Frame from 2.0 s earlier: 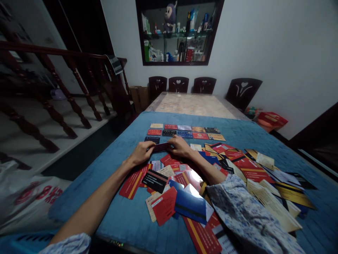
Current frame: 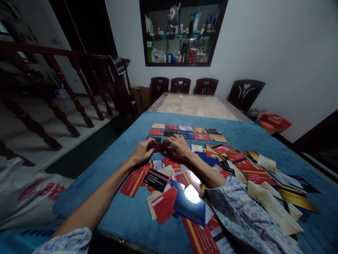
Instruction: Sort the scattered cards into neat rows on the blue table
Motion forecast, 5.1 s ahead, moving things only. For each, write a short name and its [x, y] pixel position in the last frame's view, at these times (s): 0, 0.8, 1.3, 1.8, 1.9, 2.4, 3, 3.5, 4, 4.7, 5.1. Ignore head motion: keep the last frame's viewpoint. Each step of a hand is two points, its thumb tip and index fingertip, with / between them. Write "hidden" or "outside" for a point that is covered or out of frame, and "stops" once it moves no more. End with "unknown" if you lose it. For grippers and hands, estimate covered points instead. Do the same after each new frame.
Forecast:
red card with white text: [161, 147] [159, 146] [159, 144] [162, 142] [163, 141] [168, 133] [172, 126] stops
left hand: [153, 149]/[156, 145] [154, 151]/[156, 143] [155, 150]/[158, 140] [156, 146]/[160, 138] [157, 145]/[161, 136] [162, 137]/[165, 131] [167, 130]/[168, 127] stops
right hand: [168, 147]/[163, 143] [168, 149]/[163, 139] [167, 150]/[165, 139] [169, 147]/[167, 138] [170, 146]/[168, 137] [175, 138]/[173, 132] [178, 130]/[176, 127] stops

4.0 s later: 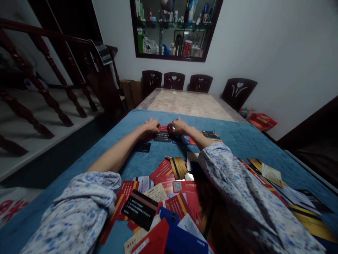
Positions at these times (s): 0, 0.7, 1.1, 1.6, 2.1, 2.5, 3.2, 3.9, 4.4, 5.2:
gold card: [178, 167] [178, 167] [178, 167] [178, 167] [178, 167] [173, 164] [167, 162] [168, 160] [167, 155] [165, 157]
left hand: [157, 132]/[160, 130] [156, 133]/[160, 132] [155, 132]/[161, 129] [163, 147]/[169, 146] [166, 166]/[180, 165] [161, 166]/[174, 161] [161, 164]/[167, 161] [160, 163]/[163, 164] [156, 155]/[163, 155] [156, 157]/[163, 152]
right hand: [170, 132]/[167, 129] [170, 133]/[168, 129] [169, 132]/[169, 128] [175, 138]/[171, 136] [177, 148]/[174, 147] [176, 159]/[174, 157] [170, 173]/[172, 164] [175, 163]/[174, 163] [176, 153]/[175, 157] [176, 155]/[172, 150]

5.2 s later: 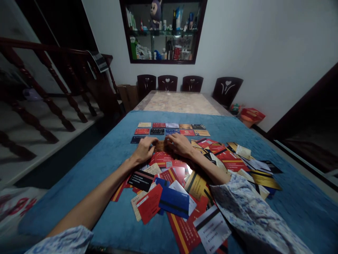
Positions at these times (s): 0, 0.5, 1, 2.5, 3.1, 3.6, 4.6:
gold card: [160, 146] [161, 145] [162, 144] [184, 129] [185, 125] stops
left hand: [152, 146]/[158, 142] [153, 146]/[158, 141] [157, 150]/[159, 139] [179, 134]/[182, 128] [181, 129]/[182, 126] [181, 128]/[182, 126] [180, 128]/[181, 128]
right hand: [169, 144]/[165, 140] [169, 143]/[165, 141] [169, 149]/[165, 139] [192, 135]/[189, 130] [191, 130]/[189, 126] stops

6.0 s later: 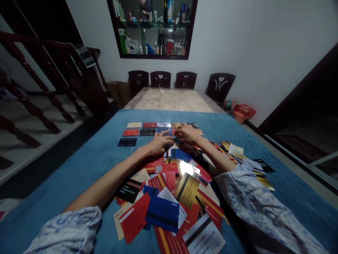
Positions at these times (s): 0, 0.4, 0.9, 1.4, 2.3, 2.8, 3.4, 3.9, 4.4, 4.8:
glossy black card: [168, 152] [168, 152] [162, 147] [161, 146] [161, 145] [161, 141] [161, 142] [160, 141] [160, 141] [163, 140]
left hand: [164, 147]/[175, 146] [158, 150]/[172, 147] [154, 150]/[162, 147] [152, 150]/[162, 145] [152, 147]/[158, 147] [149, 140]/[155, 140] [150, 141]/[158, 136] [152, 144]/[157, 136] [153, 144]/[158, 135] [156, 145]/[160, 134]
right hand: [177, 136]/[175, 137] [175, 139]/[171, 139] [167, 148]/[165, 145] [166, 147]/[161, 145] unknown

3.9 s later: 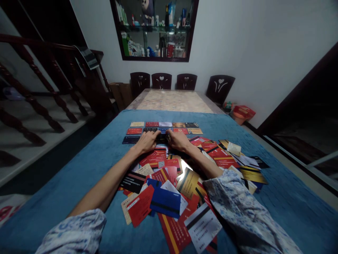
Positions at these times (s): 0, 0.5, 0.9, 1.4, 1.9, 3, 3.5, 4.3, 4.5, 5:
glossy black card: [162, 139] [163, 138] [165, 138] [176, 133] [186, 128] [193, 123] stops
left hand: [155, 142]/[160, 134] [156, 142]/[160, 133] [158, 143]/[162, 133] [169, 138]/[172, 129] [179, 133]/[183, 125] [187, 126]/[188, 124] [187, 126]/[187, 125] [184, 125]/[188, 124] [185, 127]/[189, 126] [186, 134]/[191, 132]
right hand: [170, 142]/[166, 133] [171, 141]/[167, 132] [171, 143]/[168, 132] [182, 138]/[179, 128] [192, 133]/[188, 125] [198, 127]/[196, 123] [198, 126]/[195, 124] [198, 125]/[195, 123] [200, 125]/[195, 123] [201, 129]/[196, 128]

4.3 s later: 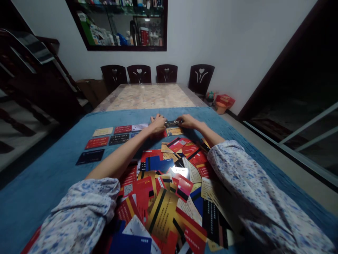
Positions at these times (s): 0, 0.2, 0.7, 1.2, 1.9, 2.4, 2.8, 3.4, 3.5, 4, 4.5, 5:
left hand: [162, 126]/[167, 125] [163, 130]/[168, 127] [164, 139]/[170, 136] [172, 149]/[175, 146] [174, 155]/[170, 155] [172, 154]/[167, 157] [166, 145]/[170, 147] [163, 144]/[169, 144] [163, 143]/[168, 144] [162, 144]/[166, 146] [160, 139]/[165, 138] [163, 145]/[164, 146]
right hand: [179, 124]/[175, 122] [181, 124]/[176, 122] [181, 129]/[176, 129] [180, 142]/[175, 139] [182, 150]/[174, 145] [181, 151]/[177, 149] [180, 143]/[176, 145] [183, 148]/[179, 147] [182, 148]/[178, 148] [179, 137]/[179, 137] [175, 135]/[170, 132] [167, 141]/[165, 137]

